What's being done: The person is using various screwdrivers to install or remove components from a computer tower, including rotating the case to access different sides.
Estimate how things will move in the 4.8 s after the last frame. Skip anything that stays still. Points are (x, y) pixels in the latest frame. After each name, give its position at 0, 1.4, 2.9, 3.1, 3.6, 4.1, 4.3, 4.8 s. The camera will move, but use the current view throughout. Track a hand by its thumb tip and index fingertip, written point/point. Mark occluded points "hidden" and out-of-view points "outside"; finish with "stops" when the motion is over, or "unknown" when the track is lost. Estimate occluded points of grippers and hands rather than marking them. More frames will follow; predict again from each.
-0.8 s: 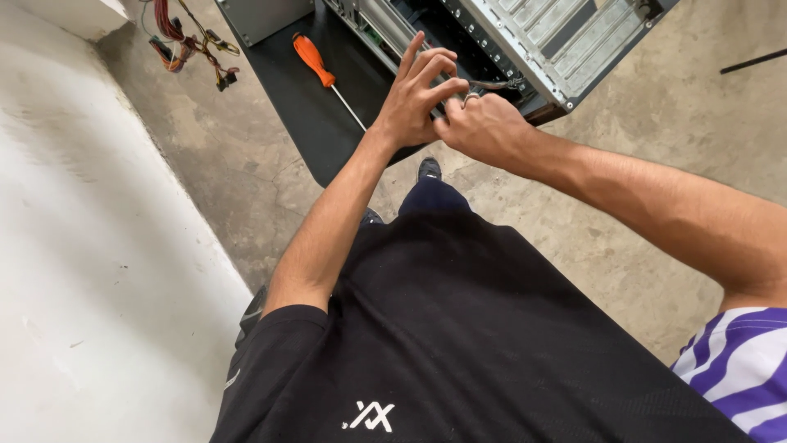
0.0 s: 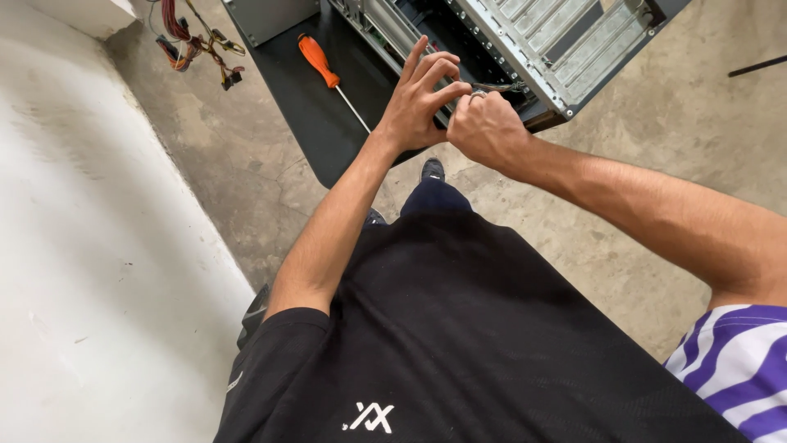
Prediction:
grey metal computer case: (516, 43) (411, 48) (432, 84) (448, 82) (478, 57) outside outside outside
metal I/O shield plate: hidden (341, 28) (347, 47) (353, 53) (403, 10) outside outside outside
left hand: (469, 109)/(469, 92) (382, 67)/(373, 55) (418, 66)/(379, 40) (417, 76)/(378, 50) (493, 25)/outside outside outside (678, 28)/outside
right hand: (472, 115)/(473, 117) (585, 92)/(589, 84) (482, 46)/(477, 60) (505, 45)/(499, 55) (521, 36)/(506, 46) outside outside outside

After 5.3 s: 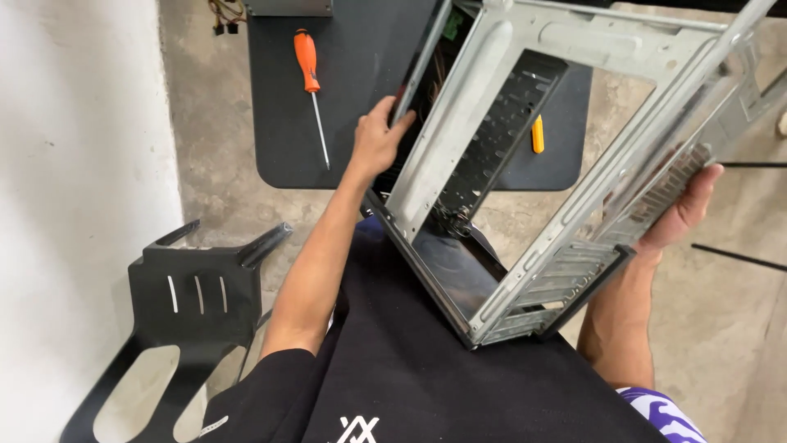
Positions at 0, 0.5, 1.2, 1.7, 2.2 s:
grey metal computer case: (559, 166) (495, 140) (495, 116) (484, 129) (470, 140)
metal I/O shield plate: (494, 146) (464, 168) (507, 167) (553, 91) hidden
left hand: (412, 110)/(402, 116) (373, 60)/(357, 61) (369, 27)/(346, 16) (387, 53)/(364, 35) (389, 67)/(370, 41)
right hand: (714, 170)/(683, 157) (626, 166)/(588, 176) (514, 185)/(521, 178) (555, 99)/(563, 96) (575, 114)/(574, 115)

